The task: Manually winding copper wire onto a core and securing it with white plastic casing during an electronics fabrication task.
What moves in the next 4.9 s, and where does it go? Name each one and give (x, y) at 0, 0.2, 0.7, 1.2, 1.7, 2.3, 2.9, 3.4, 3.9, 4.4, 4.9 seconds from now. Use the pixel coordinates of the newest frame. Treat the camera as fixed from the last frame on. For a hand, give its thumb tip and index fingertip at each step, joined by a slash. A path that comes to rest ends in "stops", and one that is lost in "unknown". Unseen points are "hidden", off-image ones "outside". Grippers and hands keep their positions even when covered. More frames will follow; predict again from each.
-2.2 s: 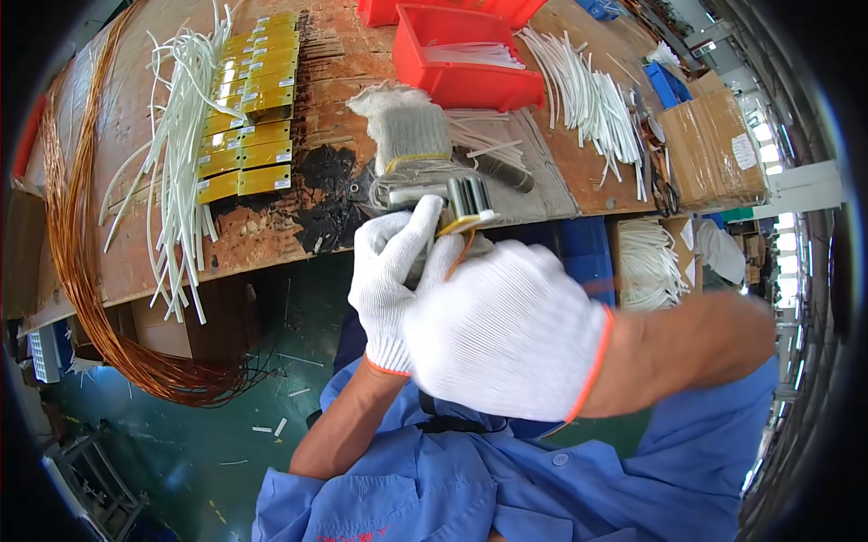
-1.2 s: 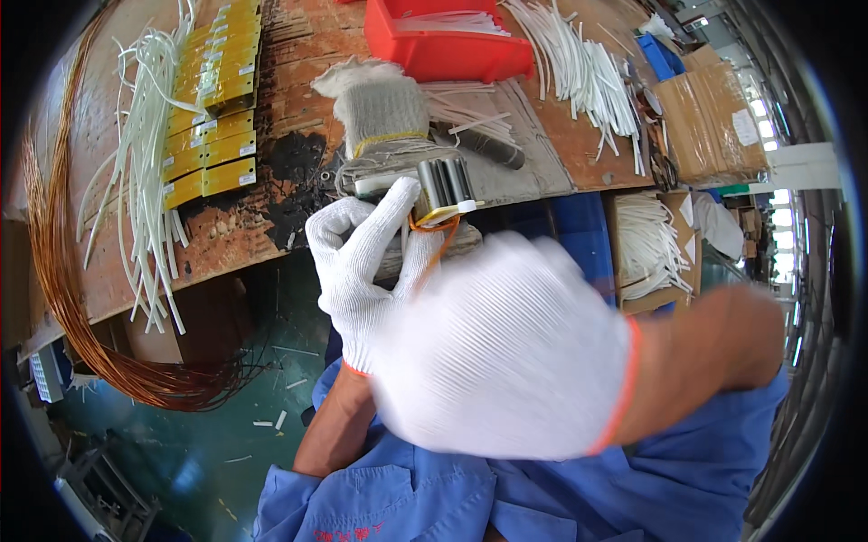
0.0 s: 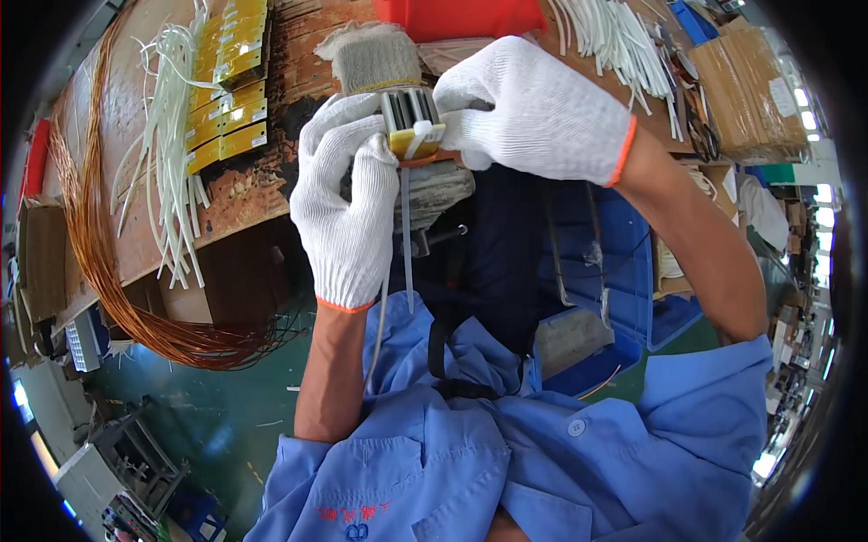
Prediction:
copper wire strand: (423, 160) (462, 160) (403, 144) (409, 131) (427, 148) (450, 170) (461, 167) (407, 147) (437, 142) (475, 138) (405, 142)
left hand: (377, 145)/(382, 124) (425, 190)/(392, 118) (444, 162)/(383, 127) (450, 159)/(389, 117) (442, 175)/(393, 130) (472, 175)/(400, 105) (468, 166)/(406, 104) (453, 162)/(401, 127) (455, 175)/(398, 124) (461, 161)/(405, 114) (451, 163)/(401, 127)
right hand: (444, 134)/(460, 133) (529, 234)/(535, 216) (415, 101)/(443, 107) (436, 85)/(439, 83) (394, 212)/(380, 182) (477, 282)/(469, 256) (499, 265)/(494, 243) (421, 85)/(454, 108) (387, 159)/(371, 139) (489, 202)/(496, 193) (380, 90)/(408, 101)

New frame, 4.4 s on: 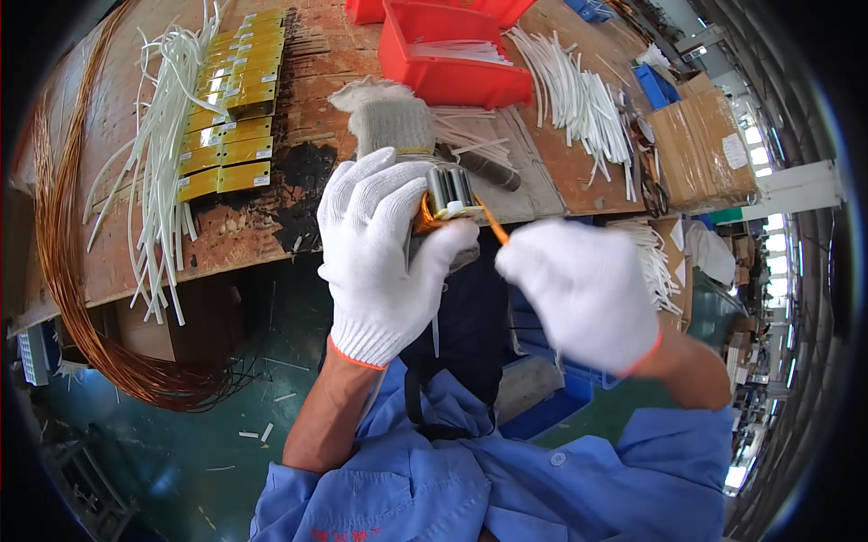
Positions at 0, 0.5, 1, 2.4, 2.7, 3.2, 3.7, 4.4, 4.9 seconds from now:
copper wire strand: (488, 217) (419, 211) (469, 234) (457, 237) (422, 217) (435, 220) (449, 223) (448, 223) (414, 228)
left hand: (466, 232)/(425, 187) (458, 233)/(418, 197) (468, 244)/(427, 186) (465, 241)/(414, 188) (452, 233)/(392, 201) (440, 233)/(389, 198) (462, 251)/(411, 201) (451, 255)/(412, 204) (430, 243)/(394, 203)
right hand: (498, 272)/(500, 264) (404, 160)/(423, 172) (476, 343)/(469, 318) (474, 334)/(467, 314) (403, 170)/(419, 167) (401, 295)/(395, 271) (484, 318)/(479, 303) (489, 318)/(491, 307) (404, 167)/(429, 181)

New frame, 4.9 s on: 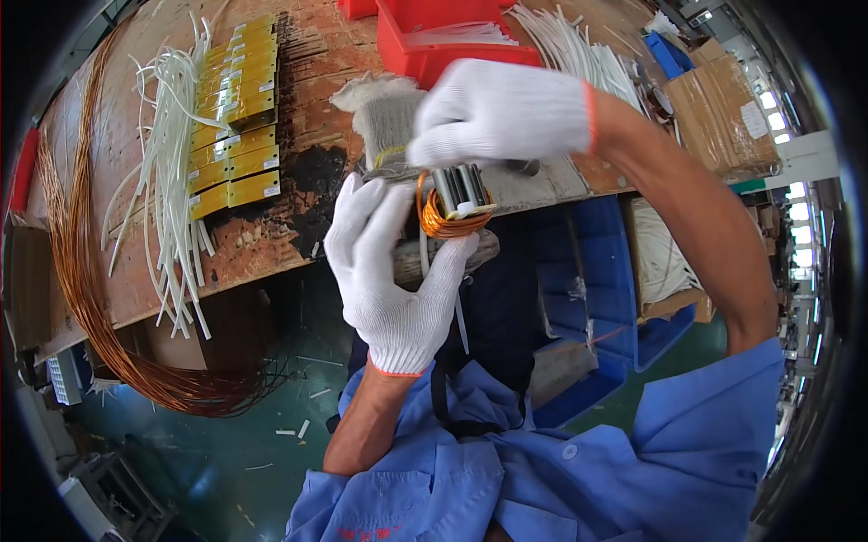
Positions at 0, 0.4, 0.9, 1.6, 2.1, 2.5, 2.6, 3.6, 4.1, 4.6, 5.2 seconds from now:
copper wire strand: (439, 225) (463, 220) (454, 220) (459, 220) (462, 219) (449, 221) (445, 221) (488, 221) (450, 217) (457, 225) (440, 222)
left hand: (458, 239)/(417, 200) (457, 236)/(426, 189) (452, 237)/(425, 193) (465, 241)/(431, 196) (474, 239)/(437, 184) (488, 247)/(430, 194) (487, 243)/(425, 197) (493, 243)/(445, 176) (483, 231)/(430, 183) (485, 234)/(435, 174) (484, 235)/(427, 176)
right hand: (424, 162)/(453, 174) (508, 303)/(516, 299) (531, 283)/(522, 273) (422, 273)/(426, 234) (522, 233)/(530, 228) (427, 280)/(427, 241) (402, 214)/(424, 190) (542, 288)/(538, 278) (435, 156)/(447, 155) (491, 308)/(471, 291) (478, 173)/(472, 178)

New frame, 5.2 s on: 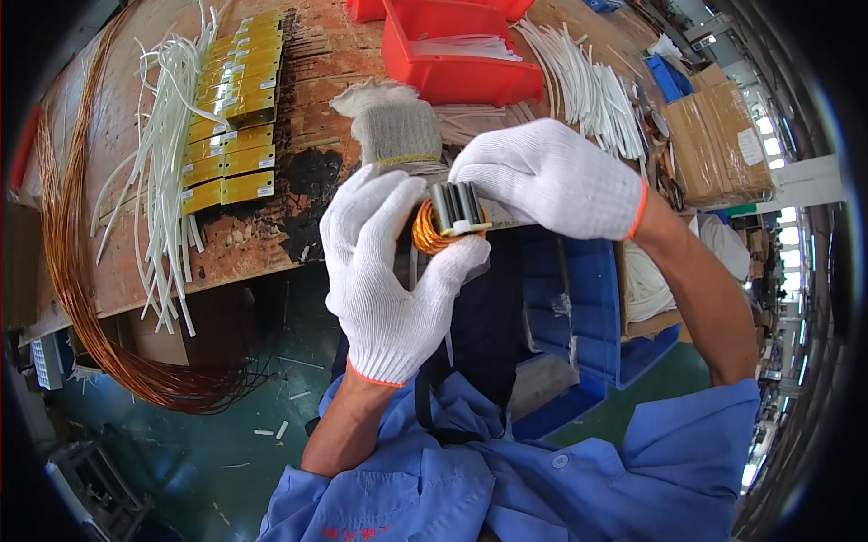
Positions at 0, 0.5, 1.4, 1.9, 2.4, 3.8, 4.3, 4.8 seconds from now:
copper wire strand: (429, 234) (473, 232) (448, 245) (401, 274) (418, 299) (555, 317) (481, 315) (604, 402)
left hand: (471, 248)/(418, 188) (453, 235)/(413, 189) (428, 247)/(404, 195) (493, 414)/(496, 409) (489, 423)/(488, 419) (557, 381)/(567, 382) (573, 433)/(574, 426) (601, 452)/(596, 448)
right hand: (468, 187)/(462, 192) (486, 315)/(479, 291) (462, 408)/(463, 382) (512, 438)/(511, 438) (571, 240)/(573, 234) (632, 293)/(635, 293) (577, 438)/(584, 429) (583, 463)/(588, 452)

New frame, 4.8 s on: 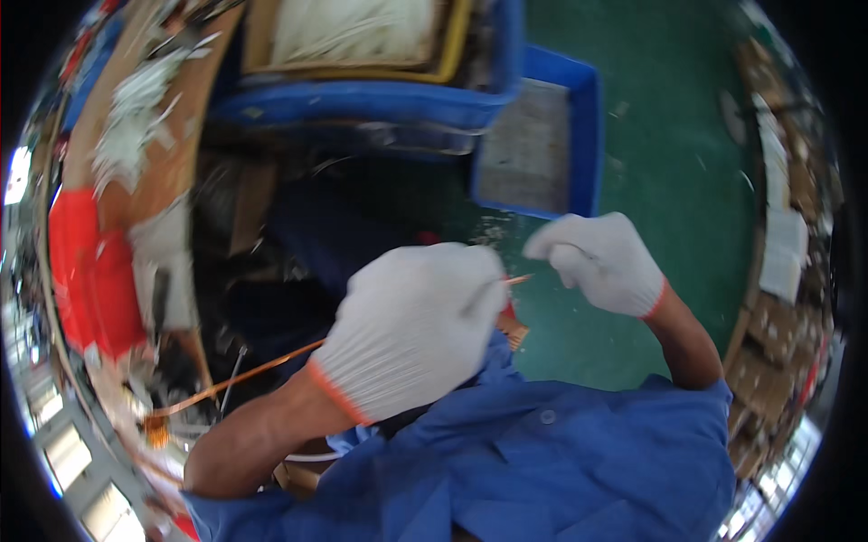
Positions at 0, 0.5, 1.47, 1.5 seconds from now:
right hand: (538, 286)/(538, 255) (523, 295)/(539, 262) (517, 289)/(534, 264) (517, 288)/(534, 264)

